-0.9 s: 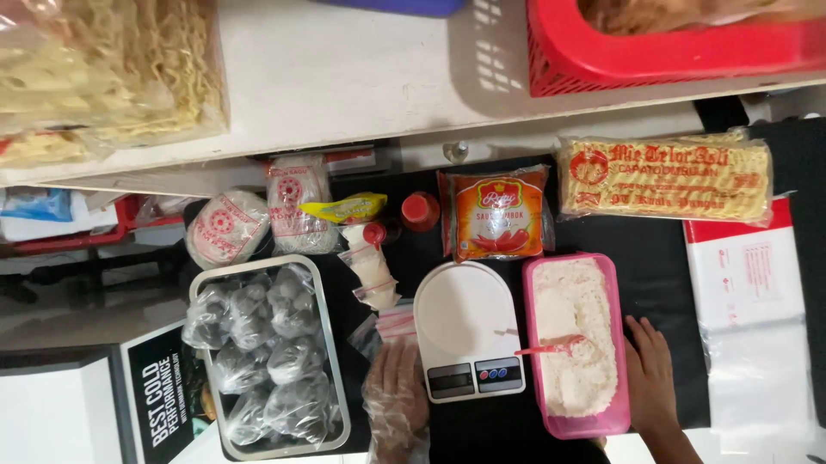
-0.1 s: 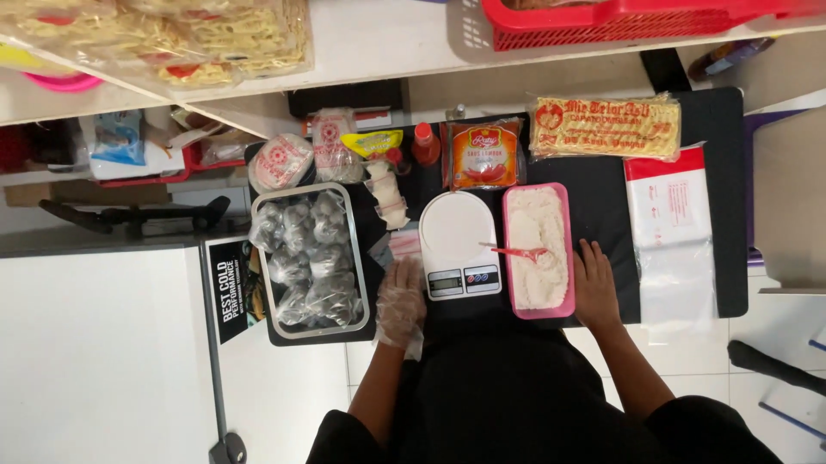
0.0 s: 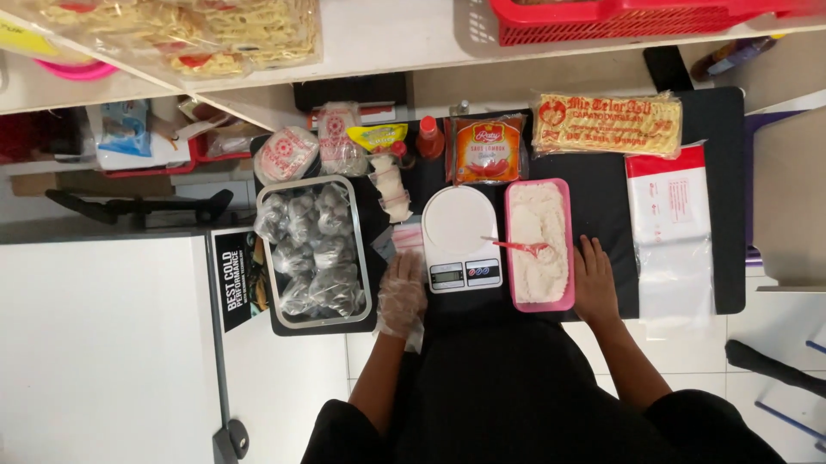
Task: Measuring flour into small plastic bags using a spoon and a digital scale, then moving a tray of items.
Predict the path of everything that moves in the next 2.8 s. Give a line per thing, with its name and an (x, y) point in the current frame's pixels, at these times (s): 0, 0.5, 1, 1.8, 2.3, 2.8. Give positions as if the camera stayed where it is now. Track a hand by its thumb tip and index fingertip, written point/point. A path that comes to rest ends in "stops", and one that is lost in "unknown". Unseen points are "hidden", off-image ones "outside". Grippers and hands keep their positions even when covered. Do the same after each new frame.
metal tray of bagged dark items: (312, 253) (312, 253) (312, 253) (310, 254) (304, 265) (347, 284)
left hand: (418, 281)/(421, 252) (416, 284)/(416, 262) (293, 268)/(279, 265) (264, 256)/(268, 262) (257, 272)/(264, 267) (283, 282)/(291, 280)
right hand: (564, 275)/(571, 248) (607, 273)/(617, 251) (427, 268)/(417, 256) (359, 260)/(364, 257) (358, 272)/(364, 268) (418, 300)/(419, 300)

